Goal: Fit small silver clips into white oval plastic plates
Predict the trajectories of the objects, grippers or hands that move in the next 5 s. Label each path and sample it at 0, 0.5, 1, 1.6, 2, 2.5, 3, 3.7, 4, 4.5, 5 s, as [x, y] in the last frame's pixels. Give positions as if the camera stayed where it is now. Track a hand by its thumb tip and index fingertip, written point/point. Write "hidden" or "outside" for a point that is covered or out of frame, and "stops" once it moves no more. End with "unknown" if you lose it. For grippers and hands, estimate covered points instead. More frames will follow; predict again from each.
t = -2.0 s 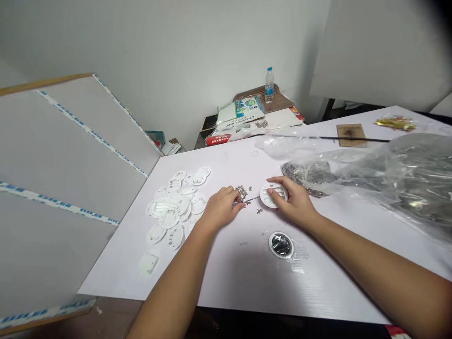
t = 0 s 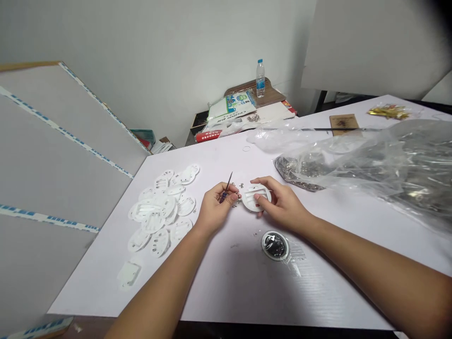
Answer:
thin dark metal tool: [227, 185] [234, 195] [231, 196] [235, 193] [235, 192] [236, 193] [237, 194] [234, 193] [239, 196] [241, 199] [242, 201]
left hand: [239, 193]/[238, 192] [241, 195]/[237, 193] [240, 196]/[239, 198] [241, 197]/[238, 200] [242, 199]/[238, 201] [243, 197]/[240, 199] [242, 199]/[237, 198] [245, 201]/[240, 199] [247, 201]/[243, 198] [231, 198]/[235, 202] [235, 205]/[246, 201]
right hand: [255, 197]/[251, 185] [254, 201]/[249, 188] [253, 199]/[248, 190] [250, 206]/[243, 189] [250, 207]/[243, 191] [251, 206]/[244, 190] [252, 207]/[243, 193] [252, 205]/[244, 191] [252, 205]/[245, 191] [264, 197]/[260, 193] [260, 200]/[254, 197]

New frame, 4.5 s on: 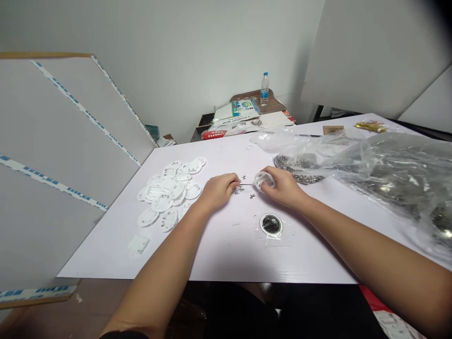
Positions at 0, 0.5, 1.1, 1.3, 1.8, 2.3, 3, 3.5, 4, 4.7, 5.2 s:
thin dark metal tool: [244, 185] [244, 187] [246, 188] [246, 188] [247, 187] [248, 189] [250, 189] [248, 186] [248, 187] [247, 180] [246, 175]
left hand: [235, 183]/[238, 187] [239, 189]/[248, 187] [236, 192]/[250, 186] [236, 193]/[250, 187] [241, 192]/[251, 187] [240, 193]/[252, 189] [241, 192]/[252, 189] [240, 189]/[251, 186] [243, 189]/[251, 186] [244, 194]/[252, 188] [239, 181]/[245, 180]

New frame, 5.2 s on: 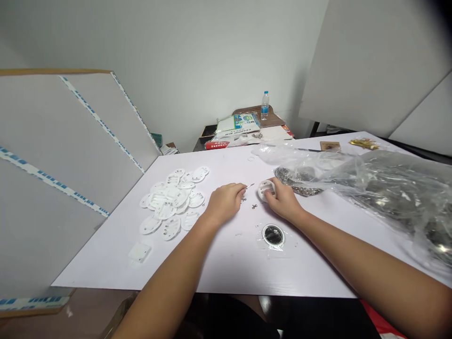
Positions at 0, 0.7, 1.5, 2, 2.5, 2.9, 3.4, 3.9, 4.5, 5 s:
white oval plastic plate: [265, 190] [262, 198] [262, 200] [273, 183] [270, 185] stops
thin dark metal tool: [249, 186] [245, 196] [251, 206] [238, 185] [241, 191] [244, 193] [248, 198] [246, 194] [248, 198] [249, 199]
left hand: [243, 191]/[248, 190] [255, 200]/[258, 197] [257, 207]/[256, 198] [237, 192]/[241, 191] [238, 201]/[239, 202] [237, 201]/[239, 204] [238, 202]/[240, 204] [242, 203]/[244, 205] stops
right hand: [267, 192]/[265, 187] [264, 193]/[255, 191] [263, 198]/[261, 200] [275, 183]/[271, 176] [272, 183]/[269, 177] stops

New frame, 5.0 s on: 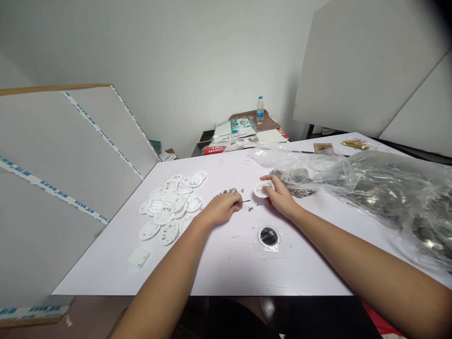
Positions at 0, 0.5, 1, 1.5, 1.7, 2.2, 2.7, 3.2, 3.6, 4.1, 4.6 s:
white oval plastic plate: [263, 189] [256, 194] [253, 200] [254, 197] [254, 197] [255, 197] [256, 199] [254, 201] [254, 196] stops
thin dark metal tool: [244, 202] [237, 188] [237, 188] [239, 189] [241, 191] [238, 190] [234, 192] [233, 192] [238, 192] [247, 202] [248, 203]
left hand: [238, 206]/[241, 208] [246, 197]/[244, 194] [247, 201]/[243, 192] [249, 199]/[245, 198] [248, 199]/[247, 201] [249, 201]/[246, 200] [248, 204]/[241, 205] [248, 205]/[242, 205] [249, 199]/[247, 201] [244, 204]/[250, 202] [244, 204]/[251, 203]
right hand: [264, 187]/[261, 181] [252, 206]/[252, 184] [252, 208]/[244, 191] [252, 207]/[248, 189] [253, 206]/[248, 188] [252, 208]/[250, 187] [250, 212]/[251, 187] [250, 212]/[250, 187] [253, 205]/[250, 185] [256, 206]/[251, 190] [257, 206]/[251, 190]

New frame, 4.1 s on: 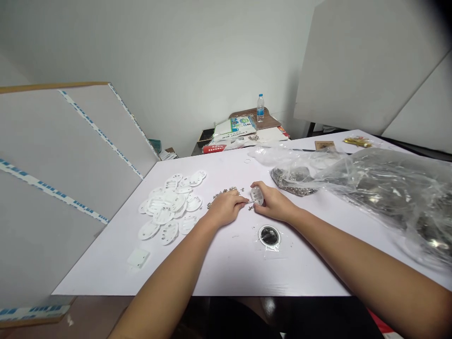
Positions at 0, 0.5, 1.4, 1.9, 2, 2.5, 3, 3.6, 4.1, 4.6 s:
thin dark metal tool: [248, 202] [248, 202] [248, 202] [248, 202] [248, 202] [248, 202] [248, 201] [242, 193] [242, 190] [240, 188]
left hand: [245, 203]/[251, 201] [245, 203]/[251, 202] [243, 203]/[249, 204] [244, 203]/[250, 203] [244, 203]/[249, 203] [244, 204]/[249, 205] [245, 204]/[249, 206] [251, 194]/[248, 193] stops
right hand: [257, 205]/[252, 189] [257, 205]/[251, 189] [257, 206]/[251, 191] [257, 205]/[251, 190] [257, 205]/[251, 190] [257, 205]/[250, 189] [256, 205]/[250, 189] [256, 184]/[250, 191] [256, 186]/[256, 200] [252, 196]/[254, 189]

